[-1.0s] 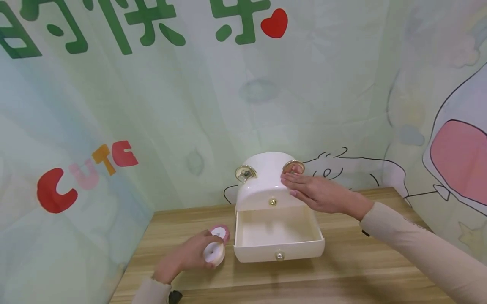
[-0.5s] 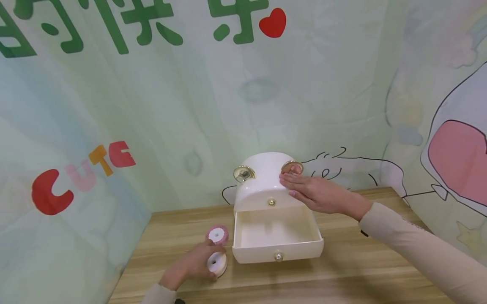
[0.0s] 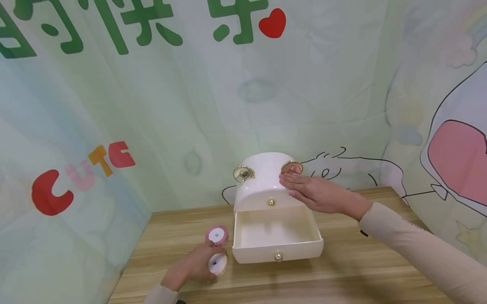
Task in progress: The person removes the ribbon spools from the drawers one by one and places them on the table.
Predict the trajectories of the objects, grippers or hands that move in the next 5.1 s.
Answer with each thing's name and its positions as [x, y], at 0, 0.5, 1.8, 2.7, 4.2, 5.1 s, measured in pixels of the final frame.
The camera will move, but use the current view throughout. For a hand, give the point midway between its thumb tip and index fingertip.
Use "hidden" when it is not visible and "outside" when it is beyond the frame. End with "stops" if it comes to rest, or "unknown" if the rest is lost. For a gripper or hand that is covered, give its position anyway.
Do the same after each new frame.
white rectangular drawer with gold knob: [277, 242] [277, 242] [277, 242] [277, 242] [274, 225] [273, 217]
left hand: [212, 266] [213, 261] [256, 261] [271, 256] [266, 229] [265, 218]

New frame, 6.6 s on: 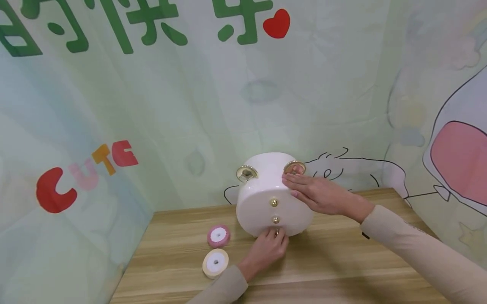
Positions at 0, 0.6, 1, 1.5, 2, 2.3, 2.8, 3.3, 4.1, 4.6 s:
white curved drawer with gold knob: [276, 231] [276, 231] [276, 231] [276, 232] [277, 236] [278, 242] [279, 250] [279, 252] stops
left hand: [274, 234] [272, 232] [273, 232] [273, 233] [274, 241] [274, 254] [275, 269] [275, 273] [278, 275] [275, 264]

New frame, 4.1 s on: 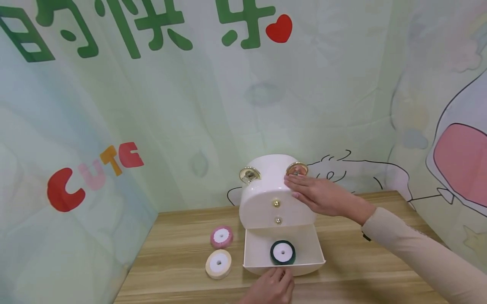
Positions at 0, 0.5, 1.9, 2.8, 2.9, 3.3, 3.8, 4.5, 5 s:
dark green ribbon spool: [283, 253] [283, 253] [286, 250] [287, 252] [287, 252] [285, 252] [280, 252] [269, 241] [249, 241]
left hand: [280, 275] [277, 264] [281, 253] [279, 257] [279, 257] [279, 256] [274, 254] [261, 244] [244, 238]

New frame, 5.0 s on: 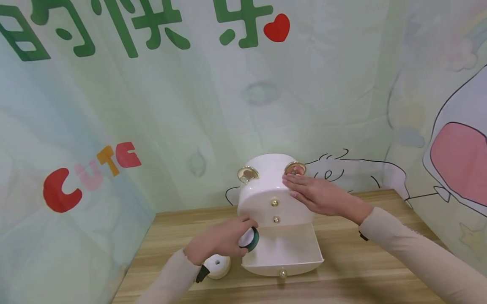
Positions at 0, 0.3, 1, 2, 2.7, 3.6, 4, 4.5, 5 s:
dark green ribbon spool: [248, 239] [233, 238] [211, 239] [195, 249] stops
left hand: [243, 237] [228, 236] [207, 239] [192, 248] [192, 248] [198, 240] [212, 245] [233, 258] [251, 271]

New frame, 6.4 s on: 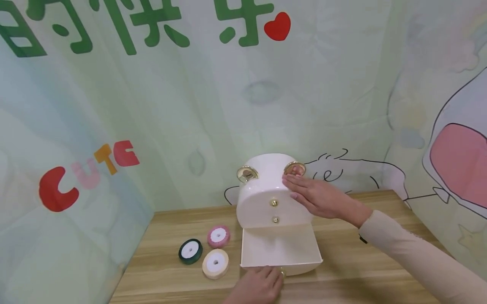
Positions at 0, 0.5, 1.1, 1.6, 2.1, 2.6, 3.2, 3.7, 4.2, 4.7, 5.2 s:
white curved drawer with gold knob: [281, 254] [281, 255] [280, 253] [279, 250] [279, 247] [278, 243] [277, 239] [277, 235] [276, 233] stops
left hand: [272, 276] [274, 274] [273, 271] [272, 266] [270, 260] [269, 253] [269, 245] [269, 240] [268, 237] [268, 234] [268, 231]

